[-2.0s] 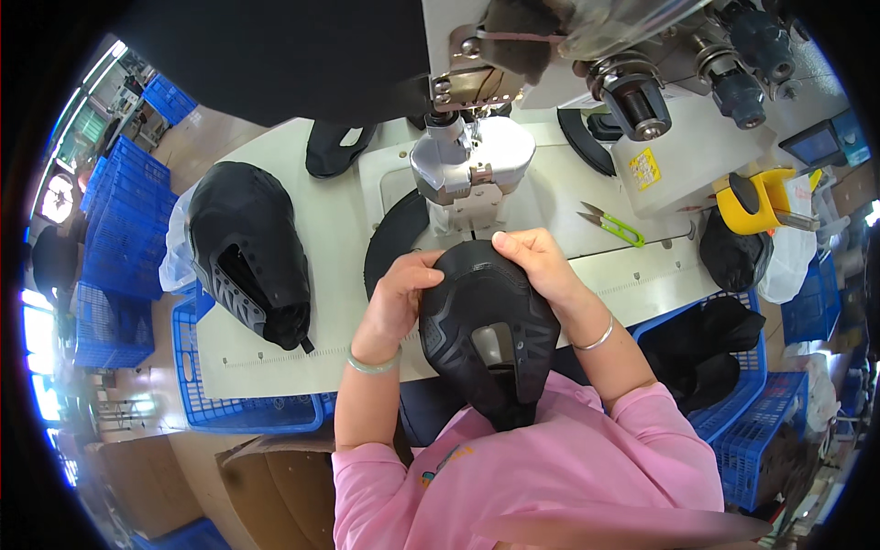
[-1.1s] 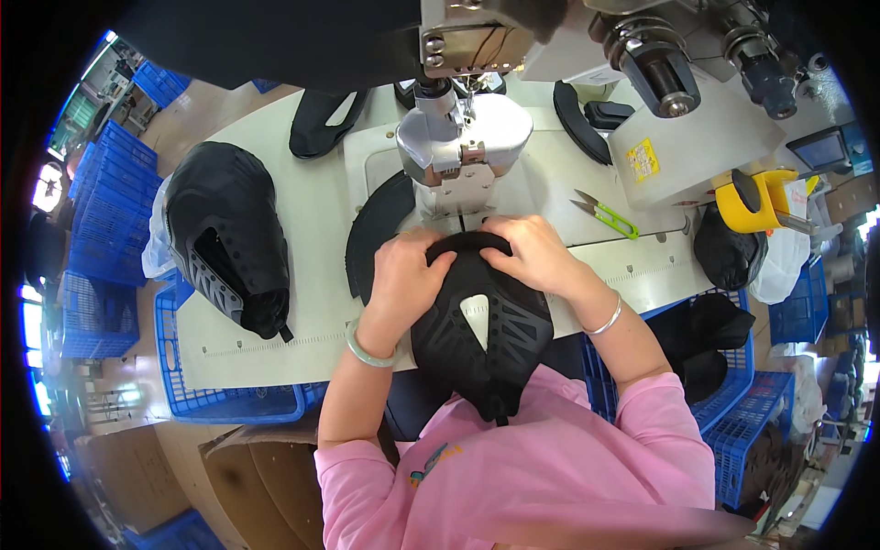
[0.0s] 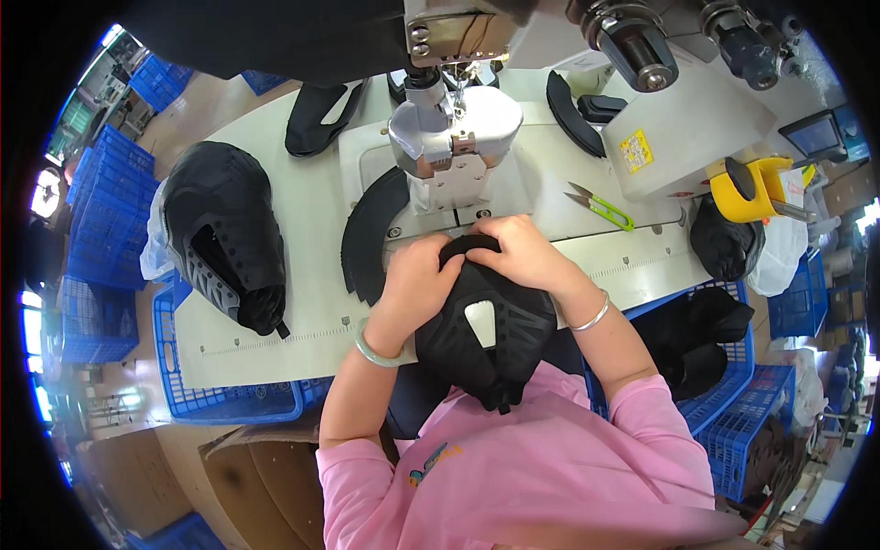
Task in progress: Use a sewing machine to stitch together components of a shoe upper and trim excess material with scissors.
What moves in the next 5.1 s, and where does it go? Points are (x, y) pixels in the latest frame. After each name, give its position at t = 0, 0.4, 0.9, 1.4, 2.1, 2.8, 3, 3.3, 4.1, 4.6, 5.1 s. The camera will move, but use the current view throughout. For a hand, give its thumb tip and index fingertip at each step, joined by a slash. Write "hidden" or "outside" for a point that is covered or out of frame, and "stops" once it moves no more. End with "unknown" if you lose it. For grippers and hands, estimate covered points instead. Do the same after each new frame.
black shoe upper: (485, 327) (486, 337) (486, 348) (497, 340) (489, 325) (485, 323) (482, 320) (508, 312) outside outside hidden
left hand: (461, 260)/(453, 252) (462, 255)/(457, 245) (458, 308)/(465, 292) (481, 322)/(491, 307) (456, 262)/(473, 265) (440, 273)/(464, 270) (447, 265)/(466, 268) (482, 285)/(475, 211) unknown
right hand: (472, 256)/(471, 241) (479, 250)/(488, 240) (494, 306)/(491, 288) (513, 326)/(514, 313) (480, 223)/(473, 264) (474, 228)/(467, 262) (470, 226)/(457, 258) (517, 253)/(488, 228) unknown

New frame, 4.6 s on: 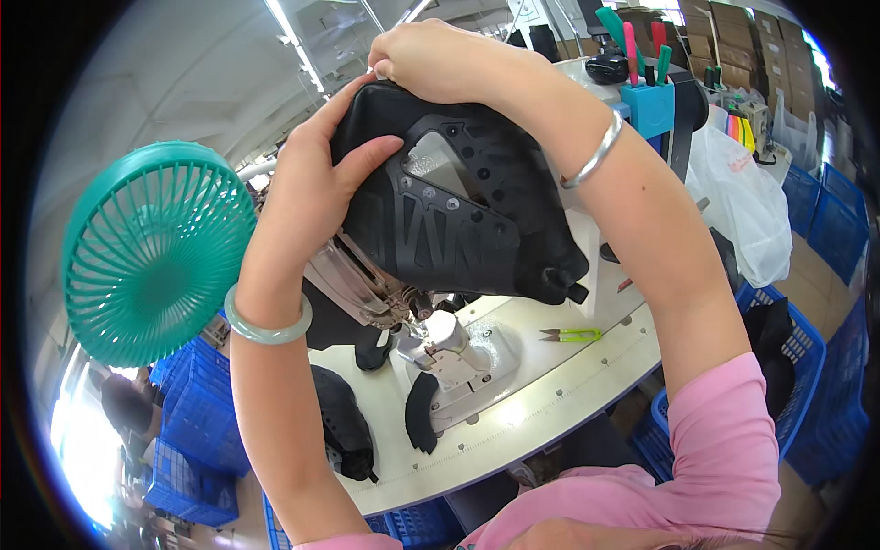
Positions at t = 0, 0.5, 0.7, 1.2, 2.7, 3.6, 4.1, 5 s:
black shoe upper: (461, 199) (448, 206) (487, 370) (478, 430) (486, 452) (492, 451) (491, 450) (486, 468)
left hand: (398, 139)/(380, 84) (386, 162)/(327, 91) (432, 325)/(395, 235) (442, 402)/(454, 359) (439, 434)/(458, 420) (451, 431)/(465, 424) (460, 435)/(470, 423) (466, 443)/(461, 430)
right hand: (385, 67)/(388, 66) (370, 50)/(364, 31) (465, 241)/(430, 205) (483, 361)/(473, 352) (490, 407)/(488, 418) (498, 412)/(493, 422) (493, 413)/(489, 421) (487, 442)/(468, 429)

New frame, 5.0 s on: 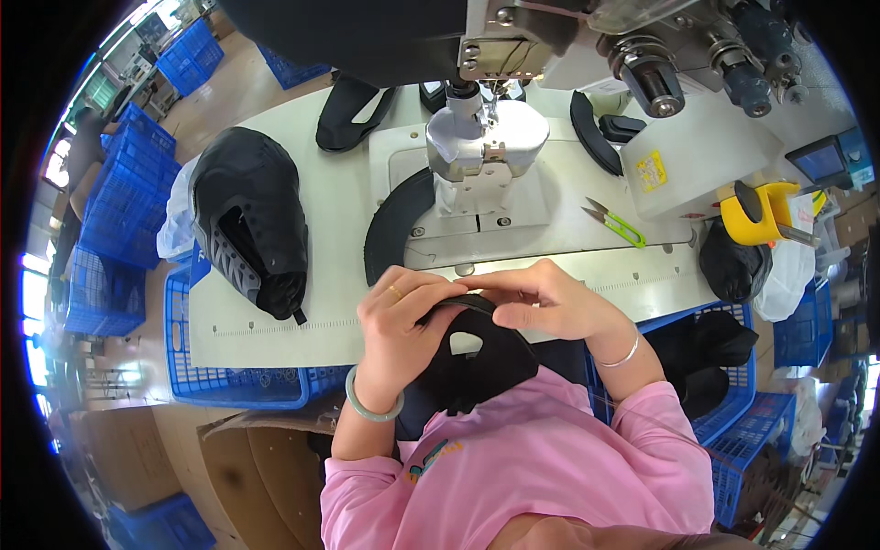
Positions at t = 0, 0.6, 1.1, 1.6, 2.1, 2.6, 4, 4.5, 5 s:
black shoe upper: (474, 355) (451, 382) (461, 370) (471, 387) (481, 394) (480, 398) (487, 363) (479, 345) (488, 343)
left hand: (451, 304)/(457, 288) (445, 386)/(468, 385) (471, 388)/(476, 395) (462, 416)/(478, 419) (472, 403)/(489, 401) (483, 409)/(491, 418) (493, 404)/(477, 320) (446, 284)/(427, 294) (441, 278)/(456, 306)
right hand: (491, 321)/(465, 289) (479, 423)/(459, 359) (493, 382)/(487, 368) (498, 360)/(508, 376) (484, 378)/(495, 391) (488, 378)/(485, 395) (503, 371)/(514, 350) (486, 318)/(467, 293) (495, 286)/(478, 309)

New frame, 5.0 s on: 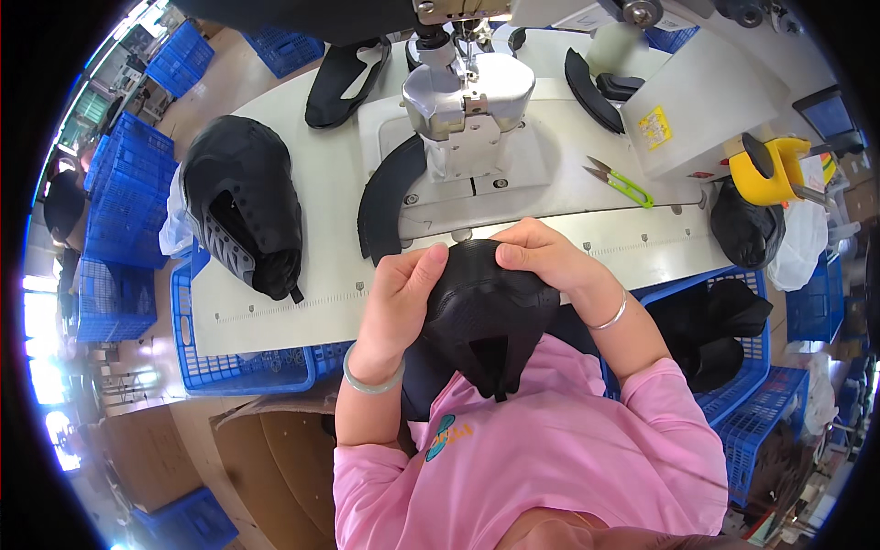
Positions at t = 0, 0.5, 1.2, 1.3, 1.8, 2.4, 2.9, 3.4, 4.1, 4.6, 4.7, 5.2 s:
black shoe upper: (488, 311) (485, 313) (430, 275) (456, 262) (471, 322) (500, 323) (502, 316) (527, 334) (478, 408) (487, 420) stops
green thread snips: (619, 181) (619, 181) (619, 181) (619, 181) (619, 181) (619, 181) (619, 181) (622, 184) (517, 398) (522, 414) stops
left hand: (435, 244)/(454, 273) (419, 240)/(454, 254) (336, 276)/(345, 235) (354, 276)/(346, 229) (400, 271)/(412, 246) (445, 264)/(467, 285) (455, 282)/(472, 279) (459, 324)/(479, 295) (458, 408)/(473, 393) (465, 426)/(485, 410) (467, 428)/(488, 408) (467, 431)/(491, 406)
right hand: (491, 249)/(476, 275) (485, 236)/(487, 262) (490, 284)/(463, 236) (518, 274)/(498, 230) (546, 262)/(545, 216) (498, 255)/(495, 278) (534, 221)/(531, 216) (635, 205)/(632, 186) (505, 408)/(520, 387) (517, 421)/(538, 411) stops

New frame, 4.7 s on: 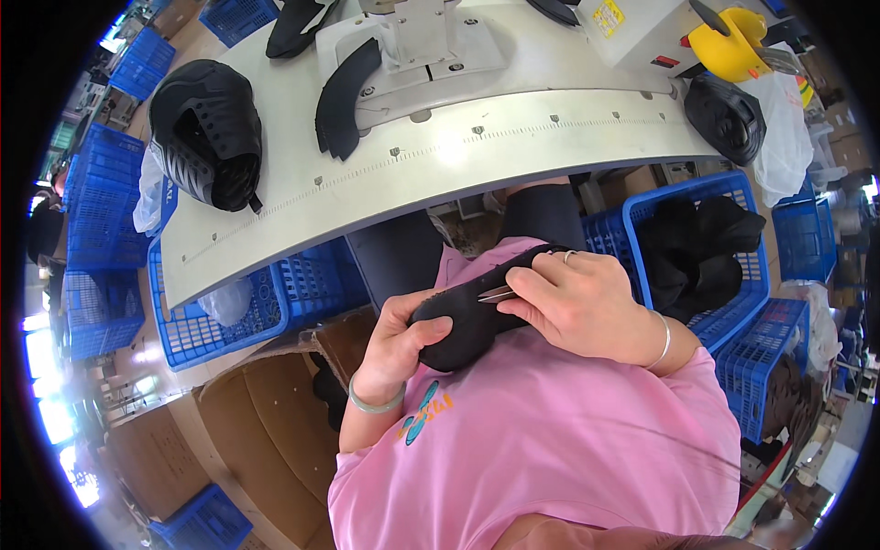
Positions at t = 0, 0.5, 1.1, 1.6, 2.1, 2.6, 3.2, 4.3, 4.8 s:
black shoe upper: (470, 313) (472, 315) (472, 317) (472, 317) (475, 316) (477, 304) (480, 298) stops
green thread snips: (509, 291) (507, 290) (509, 285) (506, 289) (500, 284) (502, 302) (493, 302) (490, 307) (490, 311)
left hand: (446, 324)/(468, 299) (446, 327)/(472, 296) (446, 332)/(475, 278) (445, 336)/(475, 283) (447, 322)/(475, 297) (446, 316)/(467, 305) (448, 303)/(469, 311) (447, 297)/(463, 305) (442, 295)/(464, 300)
right hand: (504, 306)/(527, 289) (500, 305)/(526, 290) (503, 298)/(527, 285) (504, 302)/(525, 286) (498, 296)/(520, 283) (500, 313)/(526, 300) (489, 315)/(518, 302) (487, 319)/(514, 308) (489, 322)/(514, 309)

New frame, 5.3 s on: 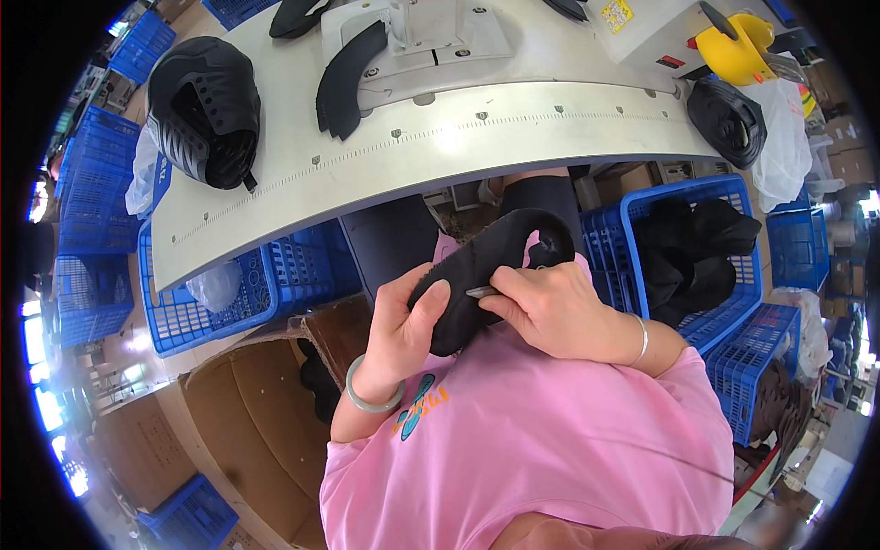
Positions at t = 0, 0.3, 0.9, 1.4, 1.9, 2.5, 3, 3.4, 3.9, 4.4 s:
green thread snips: (490, 291) (487, 295) (483, 299) (488, 295) (486, 298) (512, 243) (506, 210) (505, 274) (492, 266) (487, 267)
left hand: (443, 279)/(453, 297) (432, 265)/(445, 289) (441, 269)/(449, 295) (441, 260)/(458, 281) (443, 263)/(460, 284) (454, 298)/(460, 268) (443, 267)/(461, 241) (428, 259)/(451, 236) (431, 261)/(452, 240) (436, 263)/(454, 245)
right hand: (481, 305)/(510, 295) (479, 308)/(510, 298) (476, 313)/(505, 302) (478, 311)/(507, 300) (478, 312)/(509, 302) (473, 270)/(479, 211) (470, 233)/(496, 224) (490, 287)/(501, 256) (489, 279)/(508, 267) (490, 278)/(507, 267)

